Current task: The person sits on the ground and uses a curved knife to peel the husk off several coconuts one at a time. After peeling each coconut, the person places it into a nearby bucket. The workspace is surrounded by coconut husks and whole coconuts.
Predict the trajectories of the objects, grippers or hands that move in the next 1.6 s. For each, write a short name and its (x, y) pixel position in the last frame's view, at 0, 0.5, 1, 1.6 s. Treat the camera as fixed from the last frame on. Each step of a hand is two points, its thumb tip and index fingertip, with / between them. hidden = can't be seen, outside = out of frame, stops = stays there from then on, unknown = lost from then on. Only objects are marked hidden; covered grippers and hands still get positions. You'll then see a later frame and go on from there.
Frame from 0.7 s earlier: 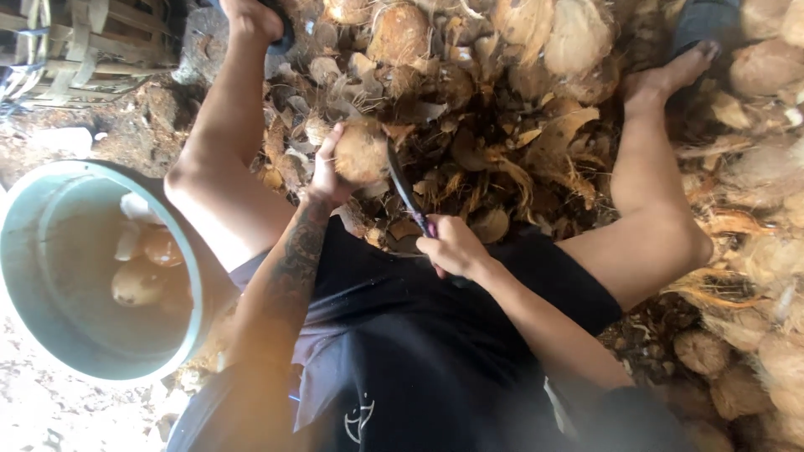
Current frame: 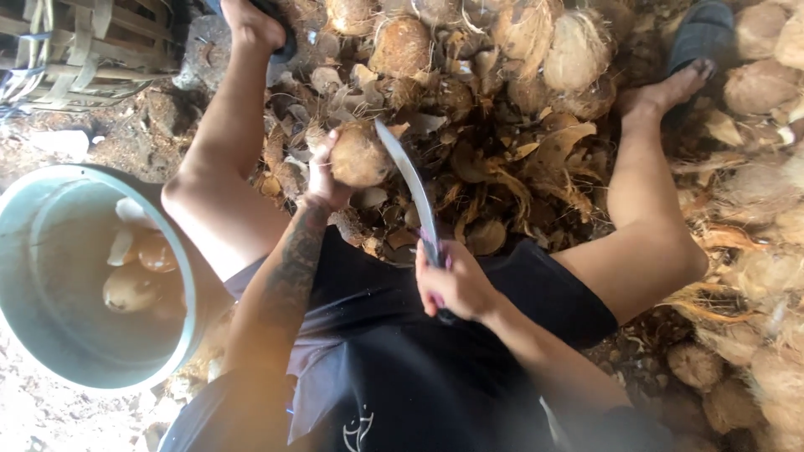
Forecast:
small brown coconut: (359, 154) (354, 151) (359, 165) (367, 170)
curved knife with purple handle: (421, 205) (406, 202) (404, 210) (414, 214)
left hand: (334, 130)/(356, 130) (332, 127)/(354, 123) (349, 148)/(359, 134) (356, 142)/(364, 133)
right hand: (409, 274)/(427, 296) (416, 251)/(432, 266) stops

